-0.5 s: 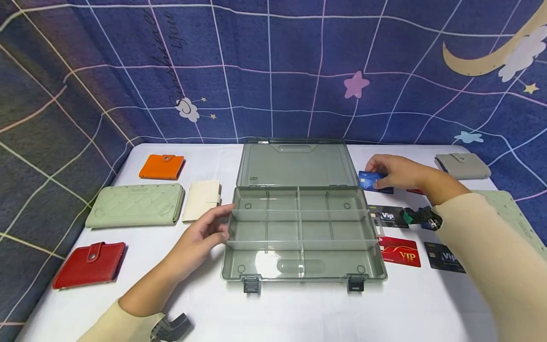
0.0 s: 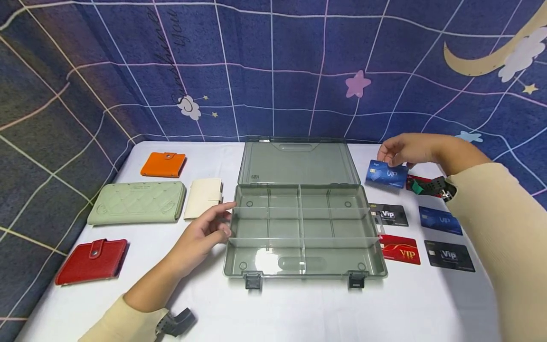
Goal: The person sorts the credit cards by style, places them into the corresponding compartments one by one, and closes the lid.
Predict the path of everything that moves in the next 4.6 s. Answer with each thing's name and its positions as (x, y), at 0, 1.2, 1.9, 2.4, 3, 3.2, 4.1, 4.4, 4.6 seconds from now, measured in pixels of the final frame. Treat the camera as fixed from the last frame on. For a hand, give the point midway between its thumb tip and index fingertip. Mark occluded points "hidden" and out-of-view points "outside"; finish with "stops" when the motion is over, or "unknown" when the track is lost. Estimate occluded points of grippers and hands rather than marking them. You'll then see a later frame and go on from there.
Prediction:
blue VIP card: (386, 174) (271, 193) (269, 206) stops
right hand: (376, 164) (262, 182) (260, 198) (282, 197) (354, 203) (373, 203) (418, 216) (420, 210) (422, 199)

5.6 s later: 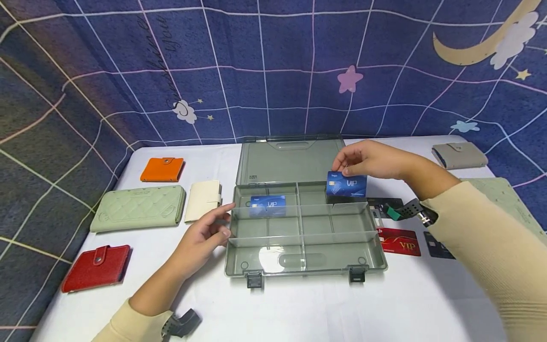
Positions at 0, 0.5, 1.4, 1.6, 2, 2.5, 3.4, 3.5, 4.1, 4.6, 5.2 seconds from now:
blue VIP card: (346, 185) (331, 201) (327, 203) stops
red VIP card: (398, 241) (398, 241) (398, 241) (398, 241) (398, 241) (399, 241) (409, 229) (414, 219) (364, 205) (306, 208) (270, 220)
right hand: (333, 171) (317, 192) (347, 186) (363, 192) (386, 221) (386, 242) (402, 215) (407, 206) (355, 194) (299, 197) (263, 209)

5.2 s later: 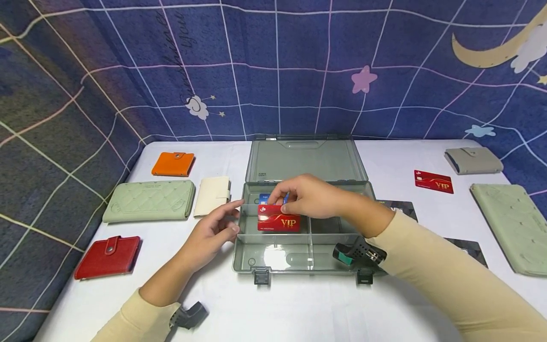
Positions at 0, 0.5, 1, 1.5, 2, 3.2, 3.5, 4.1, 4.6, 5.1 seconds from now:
red VIP card: (279, 219) (275, 231) stops
red VIP card: (433, 181) (433, 181) (433, 181) (433, 181) (433, 181) (431, 182) (430, 181) (425, 181) (393, 199) (358, 215)
right hand: (272, 207) (268, 226) (272, 222) (326, 198) (393, 179) (414, 179) (414, 179) (415, 169) (381, 186) (346, 203)

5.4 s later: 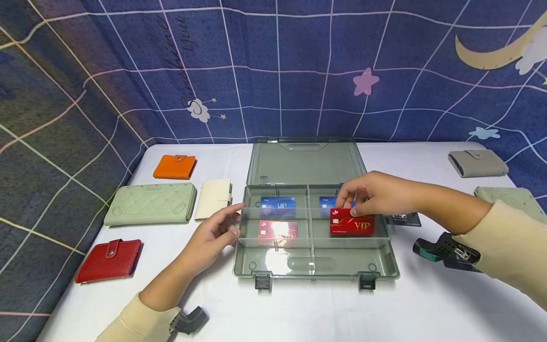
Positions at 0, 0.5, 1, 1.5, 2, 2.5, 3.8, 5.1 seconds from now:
red VIP card: (352, 222) (353, 232) stops
black VIP card: (403, 219) (403, 219) (403, 219) (403, 219) (400, 214) (402, 212) (326, 238) (275, 261)
right hand: (340, 212) (342, 225) (347, 227) (386, 208) (402, 212) (401, 212) (335, 228) (283, 258)

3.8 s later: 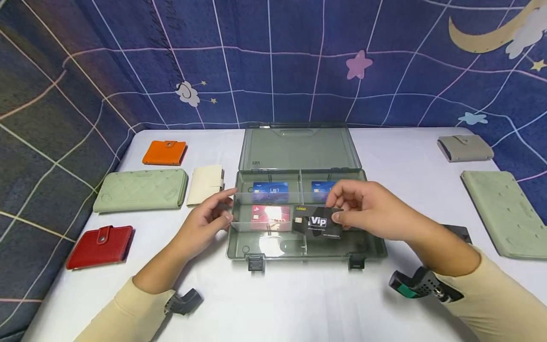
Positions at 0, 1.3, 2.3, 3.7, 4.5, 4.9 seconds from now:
black VIP card: (317, 222) (268, 246) stops
black VIP card: (457, 234) (457, 234) (457, 234) (449, 240) (451, 245) (448, 236)
right hand: (327, 214) (275, 243) (373, 228) (431, 236) (432, 229) (432, 215)

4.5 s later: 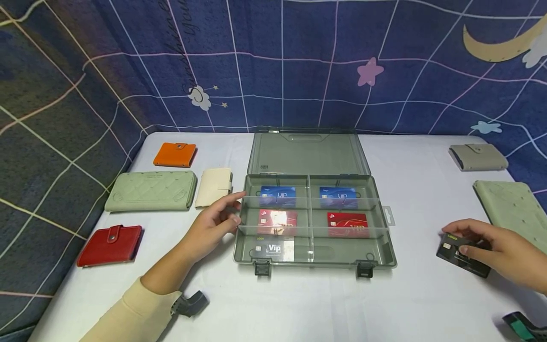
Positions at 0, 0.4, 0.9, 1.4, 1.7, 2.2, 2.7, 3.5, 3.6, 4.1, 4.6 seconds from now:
black VIP card: (463, 256) (461, 246) (408, 236) (360, 240) (351, 247) (350, 252) (345, 251) stops
left hand: (238, 207) (239, 207) (239, 207) (239, 208) (239, 207) (239, 207) (239, 207) (241, 190) (243, 190) (246, 185) (252, 169)
right hand: (443, 238) (443, 225) (388, 216) (343, 223) (334, 234) (336, 240) (342, 240) (374, 186) (374, 184) (373, 176) (359, 160)

